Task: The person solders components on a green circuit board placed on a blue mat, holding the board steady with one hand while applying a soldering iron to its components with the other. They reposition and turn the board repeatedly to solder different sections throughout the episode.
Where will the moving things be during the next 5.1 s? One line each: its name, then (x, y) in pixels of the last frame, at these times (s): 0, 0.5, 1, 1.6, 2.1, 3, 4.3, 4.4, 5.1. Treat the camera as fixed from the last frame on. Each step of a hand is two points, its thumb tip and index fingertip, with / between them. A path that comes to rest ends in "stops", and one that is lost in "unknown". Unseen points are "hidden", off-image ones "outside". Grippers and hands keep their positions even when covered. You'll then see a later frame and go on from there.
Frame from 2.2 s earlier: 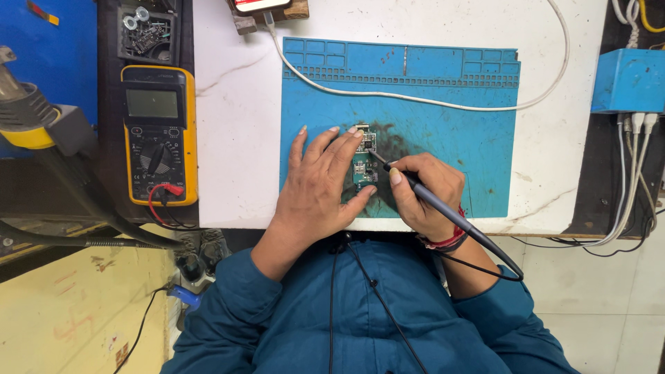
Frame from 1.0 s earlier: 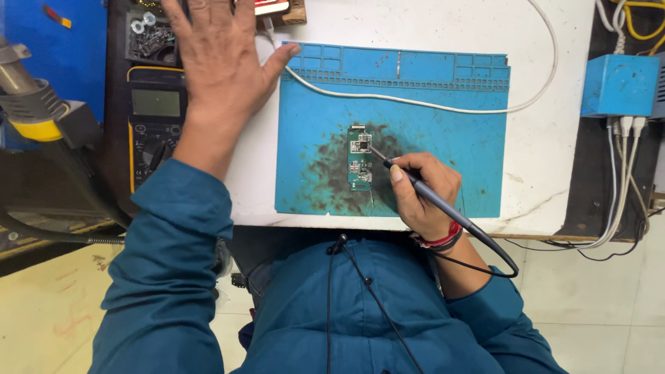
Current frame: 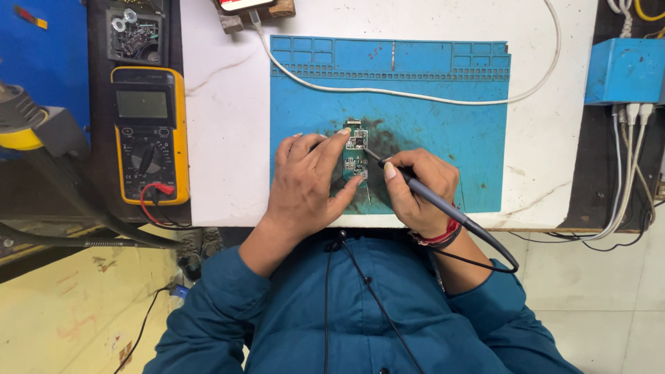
left hand: (358, 179)/(346, 130) (297, 36)/outside (323, 111)/(280, 46) (355, 178)/(341, 129) (346, 169)/(341, 127) (346, 167)/(347, 132) stops
right hand: (389, 163)/(393, 162) (394, 161)/(398, 157) (400, 161)/(404, 150) (395, 163)/(402, 154) (386, 167)/(392, 169) stops

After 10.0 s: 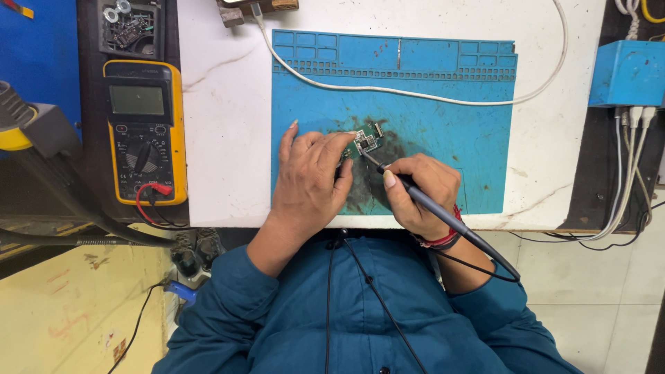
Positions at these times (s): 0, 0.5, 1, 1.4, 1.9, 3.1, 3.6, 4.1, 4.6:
grey soldering iron: (421, 197) (419, 197) (417, 196) (417, 197) (419, 197) (421, 196) (445, 193) (443, 177) (425, 196)
left hand: (348, 163)/(352, 133) (348, 164)/(351, 134) (349, 163)/(351, 132) (348, 163)/(352, 133) (348, 165)/(352, 133) (348, 164)/(352, 133) (357, 173)/(353, 138) (357, 191)/(368, 115) (373, 192)/(359, 114)
right hand: (387, 171)/(392, 171) (386, 172)/(389, 170) (384, 171)/(387, 169) (384, 171)/(388, 169) (386, 170)/(390, 170) (390, 169)/(394, 169) (418, 155)/(423, 152) (408, 153)/(419, 140) (391, 164)/(396, 165)

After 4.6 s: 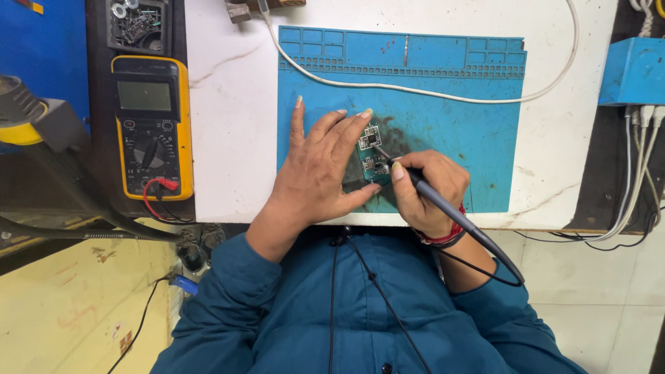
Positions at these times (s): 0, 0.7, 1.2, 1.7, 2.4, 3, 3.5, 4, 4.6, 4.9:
green circuit board: (372, 152) (372, 152) (370, 152) (366, 165) (366, 155) stops
left hand: (378, 190)/(365, 111) (378, 191)/(366, 112) (375, 189)/(363, 128) (371, 201)/(360, 161) (370, 193)/(364, 159) stops
right hand: (396, 162)/(401, 163) (398, 160)/(404, 162) (408, 162)/(413, 161) (397, 178)/(405, 172) (394, 170)/(402, 167) (393, 168)/(400, 166) (390, 171)/(398, 166) stops

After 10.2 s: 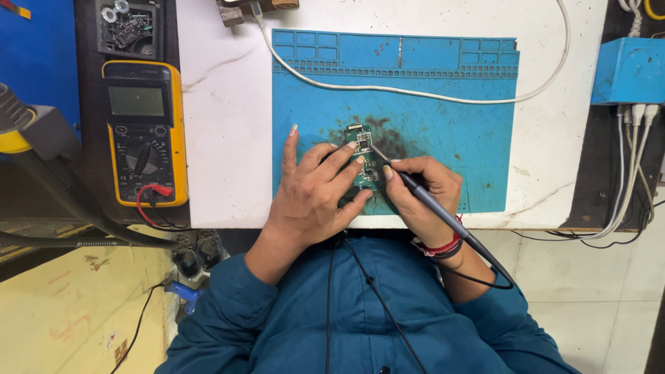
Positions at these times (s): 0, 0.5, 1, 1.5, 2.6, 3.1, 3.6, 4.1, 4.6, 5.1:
grey soldering iron: (427, 197) (427, 197) (426, 197) (426, 199) (437, 199) (441, 198) (429, 202) stops
left hand: (367, 194)/(360, 162) (368, 194)/(359, 162) (367, 194)/(359, 161) (367, 194)/(360, 162) (333, 175)/(353, 145) (355, 178)/(353, 136) (357, 177)/(358, 135) (361, 177)/(359, 140) stops
right hand: (389, 169)/(396, 164) (389, 170)/(395, 165) (390, 171)/(396, 168) (390, 171)/(396, 168) (400, 169)/(406, 165) (409, 170)/(415, 165) (393, 176)/(399, 174) (390, 178)/(396, 175) stops

